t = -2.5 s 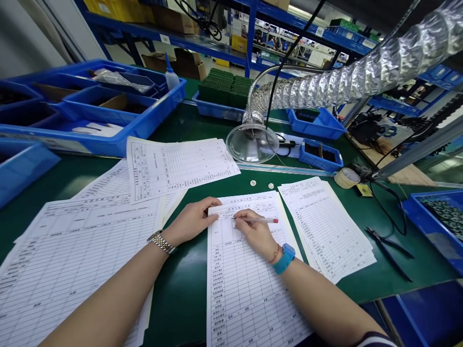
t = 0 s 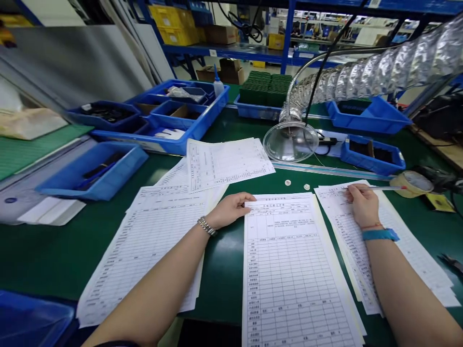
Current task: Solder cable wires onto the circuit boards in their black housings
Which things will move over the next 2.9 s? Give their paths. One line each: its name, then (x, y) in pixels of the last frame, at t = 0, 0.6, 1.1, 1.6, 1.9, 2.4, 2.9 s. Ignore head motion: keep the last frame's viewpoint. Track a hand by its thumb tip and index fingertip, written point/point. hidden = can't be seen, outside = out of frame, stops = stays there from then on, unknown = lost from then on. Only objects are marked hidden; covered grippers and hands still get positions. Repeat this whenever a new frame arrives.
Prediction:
pen with red tip: (372, 189) (373, 188) (372, 188) (373, 189) (372, 189) (289, 198) (284, 201)
right hand: (350, 187)/(348, 190) (349, 187)/(347, 190) (349, 186)/(347, 189) (349, 186)/(346, 190) (349, 185)/(347, 190) (269, 205)/(270, 212) (265, 207)/(265, 214)

